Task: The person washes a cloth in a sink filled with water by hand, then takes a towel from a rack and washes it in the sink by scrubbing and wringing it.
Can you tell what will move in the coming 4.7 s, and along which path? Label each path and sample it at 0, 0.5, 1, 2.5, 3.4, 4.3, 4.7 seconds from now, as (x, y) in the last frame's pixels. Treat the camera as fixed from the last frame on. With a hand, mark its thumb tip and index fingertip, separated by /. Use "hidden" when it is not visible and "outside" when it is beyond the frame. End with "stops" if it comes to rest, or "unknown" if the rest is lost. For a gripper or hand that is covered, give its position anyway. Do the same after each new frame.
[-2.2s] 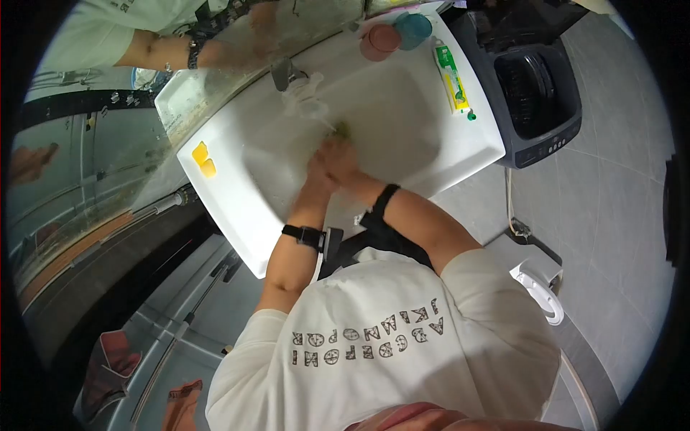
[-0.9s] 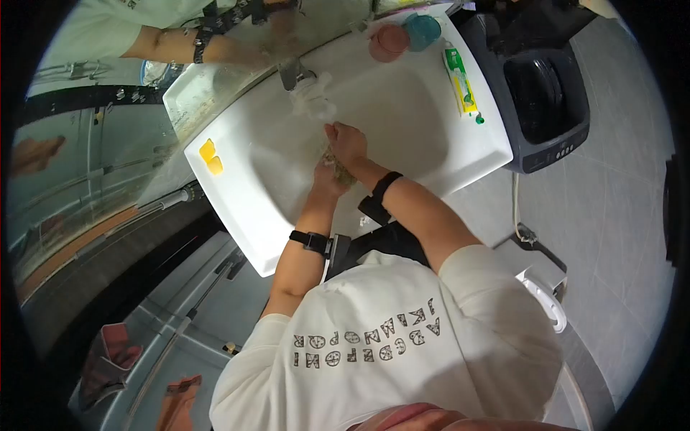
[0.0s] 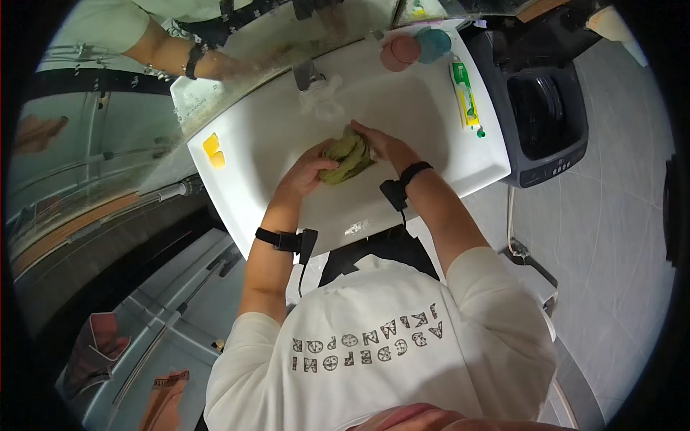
green cloth: (345, 158) (336, 145) (340, 153) (338, 147) (333, 153) (345, 162) (342, 158)
left hand: (337, 158)/(344, 144) (320, 147)/(331, 142) (331, 148)/(341, 143) (326, 145)/(341, 142) (322, 147)/(333, 148) (325, 157)/(334, 153) (308, 161)/(306, 166)
right hand: (349, 126)/(346, 136) (308, 169)/(317, 159) (321, 170)/(332, 167) (320, 157)/(326, 160) (328, 157)/(335, 145) (347, 131)/(355, 131) (370, 142)/(380, 126)

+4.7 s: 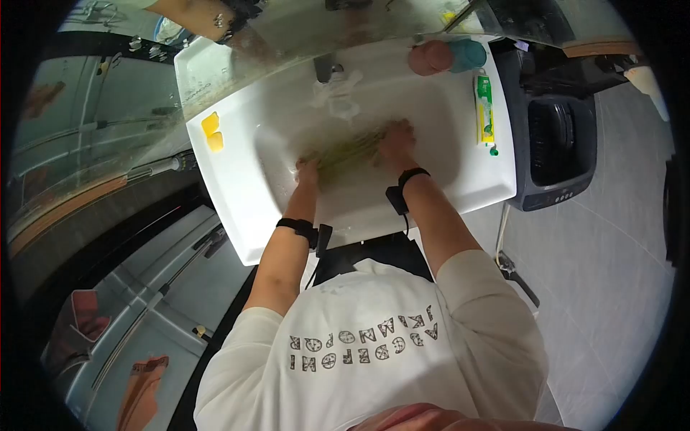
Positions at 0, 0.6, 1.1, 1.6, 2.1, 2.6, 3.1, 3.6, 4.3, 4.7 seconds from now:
green cloth: (347, 154) (340, 154) (363, 150) (347, 162) (343, 154) (350, 142) (341, 144) (335, 148) (346, 142) (344, 182)
left hand: (312, 153)/(308, 157) (325, 143)/(341, 143) (312, 156)/(320, 153) (323, 159)/(314, 159) (331, 150)/(342, 146) (313, 158)/(311, 158) (321, 151)/(317, 152) (329, 144)/(342, 142) (277, 172)/(266, 166) (269, 185)/(258, 174)
right hand: (379, 142)/(392, 127) (318, 174)/(324, 167) (399, 122)/(411, 116) (358, 149)/(367, 135) (316, 172)/(325, 169) (393, 120)/(410, 114) (349, 144)/(357, 133) (319, 159)/(329, 154) (433, 129)/(437, 117) (437, 150)/(429, 135)

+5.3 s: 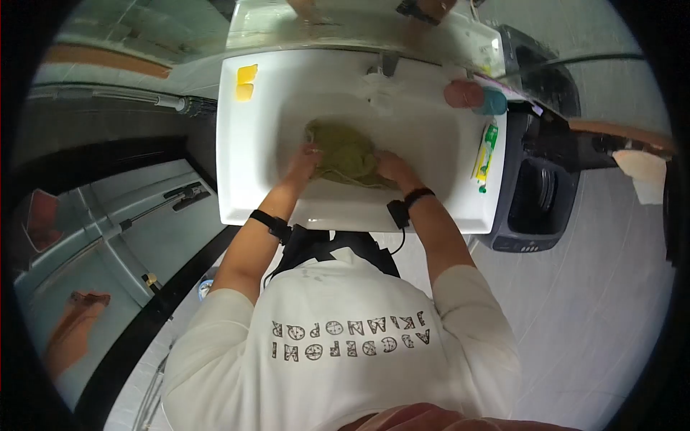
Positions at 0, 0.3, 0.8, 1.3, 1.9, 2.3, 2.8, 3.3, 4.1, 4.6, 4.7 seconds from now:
green cloth: (343, 153) (369, 152) (371, 149) (375, 133) (374, 142) (259, 155) (247, 169) (237, 182) stops
off-white towel: hidden hidden hidden hidden hidden (667, 195) (667, 195) (667, 195) (667, 246) (589, 314) (547, 313)
left hand: (322, 153)/(317, 143) (350, 146)/(351, 136) (357, 128)/(376, 135) (381, 142)/(384, 144) (366, 145)/(363, 139) (271, 176)/(261, 153) (347, 147)/(339, 97) (408, 122)/(418, 77) (299, 200)/(291, 178) (390, 235)/(407, 195) (416, 261)/(441, 218)
right hand: (378, 170)/(378, 157) (384, 164)/(375, 147) (389, 122)/(378, 117) (367, 100)/(366, 104) (393, 120)/(386, 124) (548, 155)/(549, 146) (655, 197)/(646, 197) (666, 211)/(665, 197) unknown

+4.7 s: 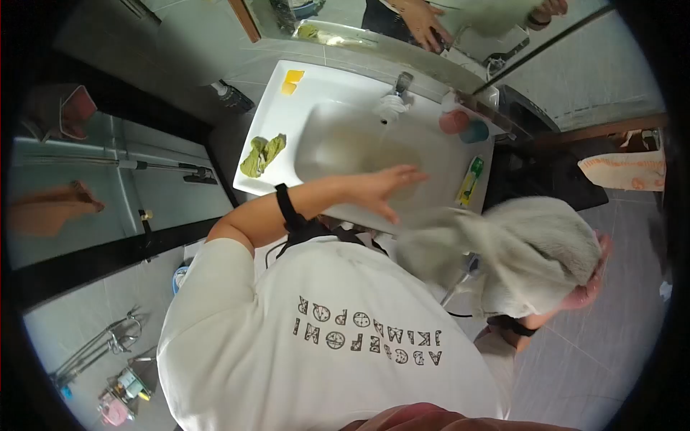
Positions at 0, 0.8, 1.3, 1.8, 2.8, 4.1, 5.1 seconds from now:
off-white towel: (517, 253) (366, 151) (355, 158) (347, 154) (325, 162) (333, 155) (314, 161)
yellow soap piece: (294, 75) (294, 75) (294, 75) (294, 75) (291, 77) (321, 133) (324, 138)
left hand: (400, 214)/(423, 180) (366, 166)/(373, 147) (355, 175)/(364, 161) (346, 162)/(347, 158) (340, 170)/(339, 155) (310, 147)/(325, 140) (305, 146)/(325, 143)
right hand: (601, 273)/(602, 230) (378, 166)/(383, 144) (376, 171)/(375, 161) (376, 168)/(376, 165) (291, 81)/(289, 78) (310, 147)/(319, 144) (320, 129)/(326, 126)

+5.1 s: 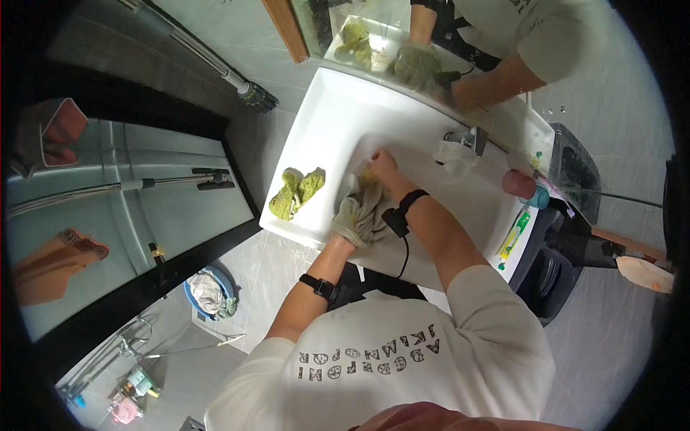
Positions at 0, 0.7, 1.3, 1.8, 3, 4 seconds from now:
off-white towel: (361, 212) (356, 212) (373, 209) (393, 196) (408, 200) (425, 209)
yellow soap piece: (368, 171) (358, 139) (331, 95) stops
yellow soap piece: hidden (347, 219) (362, 208) hidden hidden hidden
left hand: (353, 195)/(376, 193) (344, 204)/(361, 198) (364, 189)/(380, 189) (424, 199)/(429, 193) (412, 209)/(423, 198) (440, 232)/(437, 222)
right hand: (366, 162)/(372, 158) (360, 129)/(359, 128) (419, 172)/(415, 176) (430, 187)/(429, 187) (417, 190)/(417, 192) (447, 226)/(453, 206)

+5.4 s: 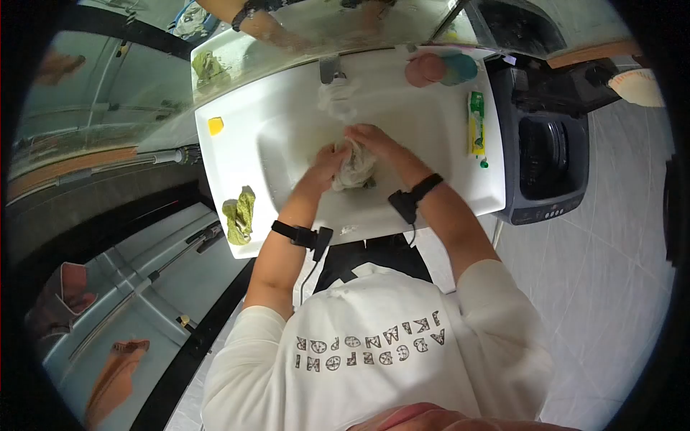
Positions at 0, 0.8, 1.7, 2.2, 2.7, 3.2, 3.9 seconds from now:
off-white towel: (353, 167) (337, 157) (347, 165) (332, 158) (357, 156) (368, 163) (341, 161)
left hand: (350, 151)/(352, 146) (326, 136)/(341, 135) (338, 167)/(333, 141) (306, 137)/(321, 135) (353, 156)/(351, 146) (349, 145)/(360, 142) (320, 142)/(326, 140)
right hand: (349, 141)/(351, 136) (329, 141)/(341, 141) (341, 150)/(351, 146) (339, 152)/(342, 141) (329, 149)/(341, 143) (333, 136)/(337, 145) (352, 157)/(356, 146)

